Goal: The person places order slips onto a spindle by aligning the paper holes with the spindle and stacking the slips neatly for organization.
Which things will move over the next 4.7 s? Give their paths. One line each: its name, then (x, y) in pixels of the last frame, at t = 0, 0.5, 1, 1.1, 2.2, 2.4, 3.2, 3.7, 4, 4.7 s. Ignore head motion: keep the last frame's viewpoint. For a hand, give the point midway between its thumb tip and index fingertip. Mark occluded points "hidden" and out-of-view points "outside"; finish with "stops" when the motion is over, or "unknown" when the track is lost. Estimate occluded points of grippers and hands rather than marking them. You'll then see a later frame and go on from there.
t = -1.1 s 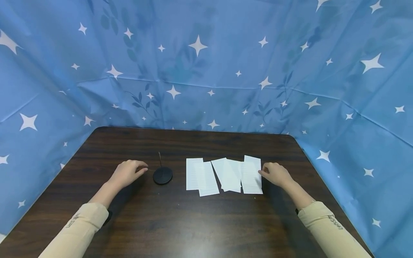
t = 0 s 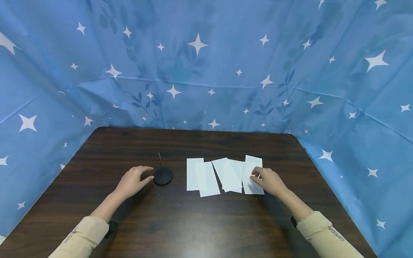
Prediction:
left hand: (155, 173) (160, 175) (164, 174) stops
right hand: (255, 178) (244, 176) (232, 176) (230, 176) (206, 172) (202, 170) (194, 173) (195, 173) (193, 170) (194, 168)

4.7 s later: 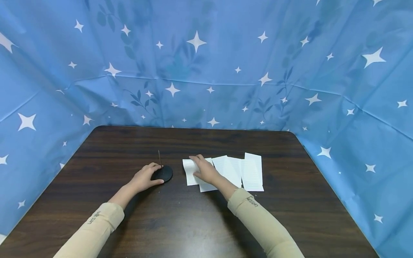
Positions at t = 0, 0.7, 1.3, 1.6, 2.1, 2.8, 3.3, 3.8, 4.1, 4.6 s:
white order slip: (191, 172) (192, 179) (196, 178) (195, 174) (192, 173) (188, 171) (182, 165) (175, 162) (172, 159) (169, 162)
left hand: (166, 174) (165, 174) (166, 174) (165, 174) (165, 173) (165, 175) (165, 172) (159, 162) (156, 148) (159, 149)
right hand: (194, 166) (196, 161) (196, 163) (196, 161) (194, 163) (194, 160) (188, 154) (181, 151) (178, 148) (174, 151)

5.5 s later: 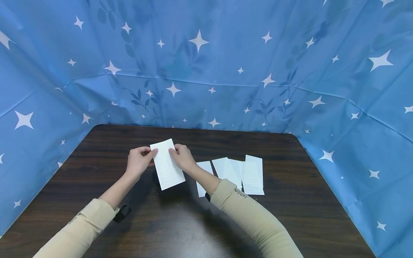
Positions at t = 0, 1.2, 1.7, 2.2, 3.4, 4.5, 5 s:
white order slip: (167, 164) (168, 165) (169, 163) (169, 163) (169, 176) (170, 182) (171, 183)
left hand: (158, 150) (160, 151) (158, 150) (158, 149) (161, 164) (159, 170) (159, 172)
right hand: (173, 152) (173, 158) (173, 157) (173, 159) (178, 172) (181, 177) (182, 181)

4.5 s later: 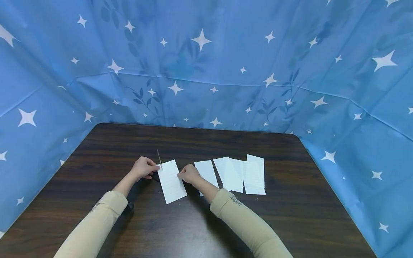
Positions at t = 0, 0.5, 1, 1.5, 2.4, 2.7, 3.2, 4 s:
right hand: (182, 177) (183, 180) (184, 179) (182, 177) (184, 176) (185, 180) (189, 182) (198, 180)

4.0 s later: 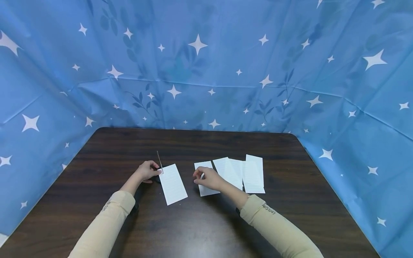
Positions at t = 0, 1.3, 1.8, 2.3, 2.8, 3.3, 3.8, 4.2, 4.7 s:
white order slip: (206, 178) (205, 179) (205, 180) (205, 182) (205, 178) (210, 167) (211, 163) (206, 160) (197, 159)
right hand: (197, 180) (205, 178) (204, 179) (203, 180) (206, 169) (220, 155) (222, 152) (217, 150) (206, 158)

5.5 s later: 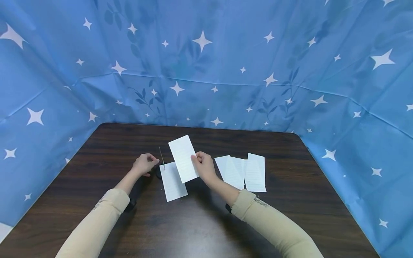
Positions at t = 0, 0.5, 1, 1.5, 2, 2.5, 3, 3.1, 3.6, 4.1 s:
white order slip: (185, 158) (176, 160) (172, 160) (169, 159) (169, 159) (168, 159) (170, 164) (170, 165) (171, 170) (172, 174)
left hand: (159, 162) (158, 149) (162, 146) (162, 146) (161, 147) (160, 145) (161, 152) (161, 152) (162, 159) (163, 162)
right hand: (194, 158) (185, 161) (181, 160) (178, 158) (177, 158) (177, 160) (178, 166) (178, 167) (180, 171) (183, 173)

